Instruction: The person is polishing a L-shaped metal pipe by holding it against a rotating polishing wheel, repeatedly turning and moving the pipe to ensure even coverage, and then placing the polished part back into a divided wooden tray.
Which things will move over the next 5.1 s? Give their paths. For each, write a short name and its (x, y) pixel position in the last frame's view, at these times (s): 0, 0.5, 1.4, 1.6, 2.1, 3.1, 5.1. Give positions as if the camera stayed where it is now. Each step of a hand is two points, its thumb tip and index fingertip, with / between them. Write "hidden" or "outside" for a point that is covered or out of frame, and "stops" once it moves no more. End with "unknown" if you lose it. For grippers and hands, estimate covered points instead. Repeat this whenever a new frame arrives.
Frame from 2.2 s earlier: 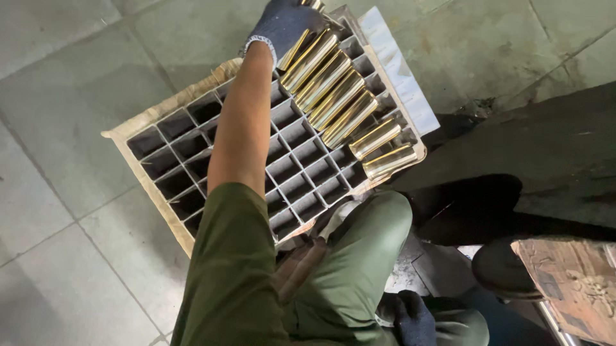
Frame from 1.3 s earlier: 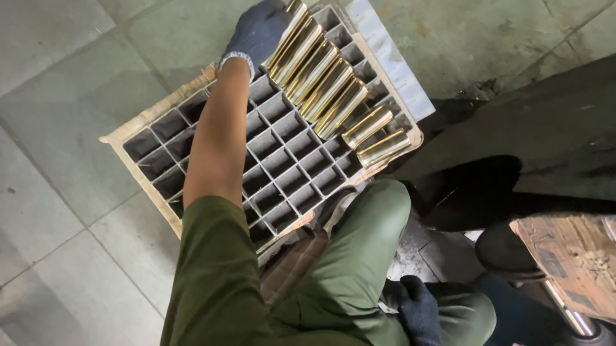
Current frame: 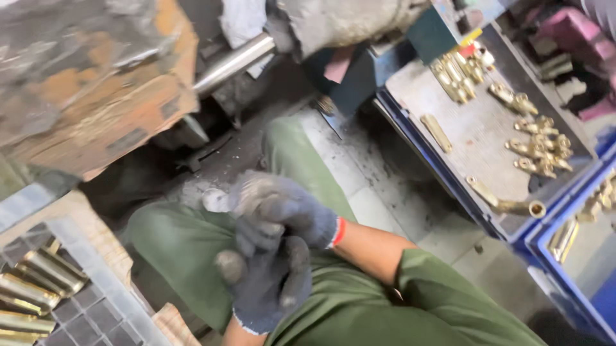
left hand: (259, 241)/(300, 256) (242, 194)/(250, 192) (283, 170)/(281, 173) (293, 151)/(289, 146) (279, 161)/(278, 162) (267, 171)/(265, 171) (248, 176)/(251, 176)
right hand: (267, 209)/(240, 217) (358, 146)/(341, 149) (329, 130)/(328, 105) (252, 126)/(258, 127) (354, 72)/(366, 77) (485, 14)/(501, 3) (436, 67)/(455, 65)

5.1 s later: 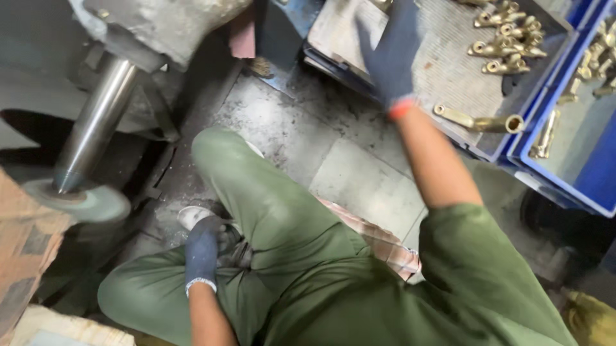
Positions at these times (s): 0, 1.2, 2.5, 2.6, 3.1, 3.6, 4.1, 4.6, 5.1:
L-shaped brass pipe: (478, 123) (448, 99) (173, 127) (176, 124) (176, 129) (162, 142) (159, 130) (165, 134) (147, 155)
left hand: (214, 224)/(220, 217) (210, 204)/(204, 195) (186, 123)/(179, 122) (190, 119)/(182, 118) (168, 113)/(180, 122) (162, 137)/(161, 128) (164, 125)/(163, 127) (156, 117)/(172, 134) (152, 162)/(138, 146)
right hand: (362, 21)/(386, 5) (477, 114)/(492, 108) (215, 90)/(215, 91) (216, 83)/(219, 88) (220, 65)/(226, 84) (204, 88)/(213, 100) (193, 83)/(197, 87) (194, 72)/(207, 89) (202, 106)/(196, 105)

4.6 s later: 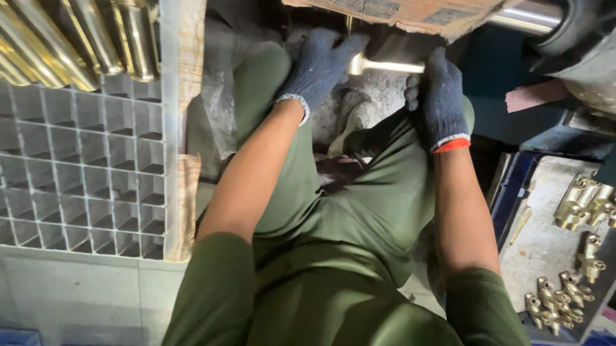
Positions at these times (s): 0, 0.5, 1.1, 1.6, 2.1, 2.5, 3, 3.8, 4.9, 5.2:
L-shaped brass pipe: (364, 63) (373, 80) (336, 49) (338, 46) (336, 40) (350, 45) (348, 47) (354, 85) (337, 65) (337, 71)
left hand: (365, 38)/(347, 60) (357, 87)/(351, 56) (333, 41)/(319, 42) (333, 31)/(317, 41) (328, 21)/(317, 33) (343, 25)/(338, 17) (337, 26)/(336, 18) (346, 111)/(334, 68) (316, 44)/(322, 47) (324, 50)/(329, 57)
right hand: (440, 44)/(423, 63) (446, 88)/(431, 77) (418, 42)/(402, 48) (422, 34)/(405, 42) (422, 28)/(402, 34) (437, 34)/(417, 40) (437, 35)/(417, 46) (421, 64)/(409, 69) (421, 50)/(404, 68) (415, 57)/(401, 76)

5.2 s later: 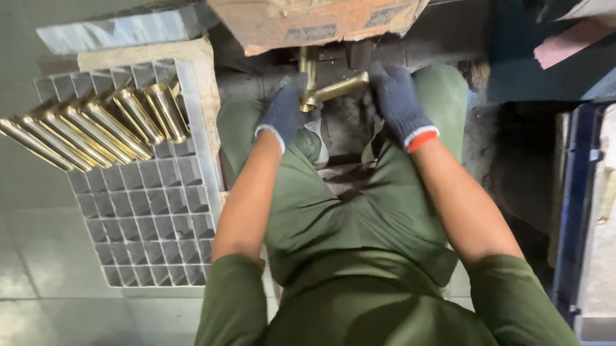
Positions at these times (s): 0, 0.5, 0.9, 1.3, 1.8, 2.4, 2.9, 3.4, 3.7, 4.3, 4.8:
L-shaped brass pipe: (314, 92) (342, 85) (349, 86) (358, 85) (328, 194) (307, 229) (365, 155) (386, 133) (383, 114) (387, 93) (425, 95)
left hand: (302, 78)/(310, 83) (335, 97)/(327, 81) (341, 80)/(331, 81) (349, 68)/(342, 86) (313, 229)/(304, 186) (271, 254)/(279, 204) (347, 175)/(350, 163) (357, 139)/(363, 141) (357, 113)/(363, 112) (362, 86)/(371, 86) (402, 79)/(414, 78)
right hand: (373, 66)/(366, 84) (416, 82)/(405, 77) (419, 70)/(407, 73) (419, 63)/(415, 79) (397, 171)/(384, 166) (368, 150)/(348, 134) (376, 100)/(371, 78) (397, 73)/(389, 72) (387, 80)/(381, 76) (388, 69)/(381, 67) (439, 70)/(429, 68)

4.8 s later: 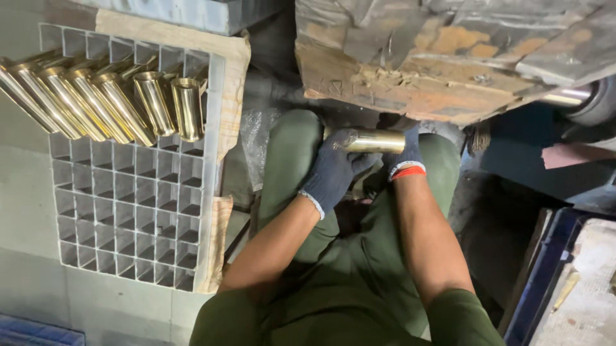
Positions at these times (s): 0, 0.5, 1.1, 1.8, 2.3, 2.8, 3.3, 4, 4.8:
L-shaped brass pipe: (373, 141) (361, 125) (317, 209) (333, 159) (359, 113) (327, 149) (318, 221) (346, 173) (338, 156)
left hand: (348, 132)/(360, 131) (337, 116)/(347, 114) (294, 236)/(294, 204) (322, 197)/(314, 158) (367, 134)/(347, 120) (320, 187)/(307, 148) (302, 243)/(294, 204) (318, 201)/(325, 177) (312, 185)/(319, 147)
right hand: (392, 113)/(383, 107) (373, 99)/(369, 92) (349, 224)/(326, 207) (366, 153)/(349, 155) (378, 110)/(364, 102) (360, 136)/(344, 133) (348, 226)/(331, 210) (367, 126)/(355, 125) (357, 119)/(344, 111)

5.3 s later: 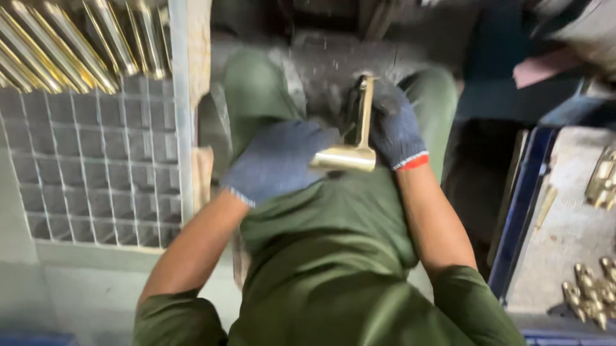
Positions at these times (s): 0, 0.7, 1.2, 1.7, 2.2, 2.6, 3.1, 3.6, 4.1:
L-shaped brass pipe: (350, 157) (349, 194) (350, 191) (349, 138) (360, 74) (356, 73) (356, 71) (336, 172) (342, 166)
left hand: (324, 173)/(331, 139) (316, 215)/(321, 180) (318, 210)/(322, 179) (328, 160)/(329, 131) (344, 90)/(342, 64) (338, 93)/(336, 65) (338, 89)/(339, 58) (301, 180)/(304, 154) (309, 186)/(311, 151)
right hand: (362, 112)/(359, 95) (357, 207)/(348, 189) (341, 217)/(334, 189) (363, 148)/(347, 149) (363, 78)/(353, 79) (354, 80)/(345, 79) (356, 73)/(348, 74) (336, 189)/(332, 162) (343, 186)/(337, 164)

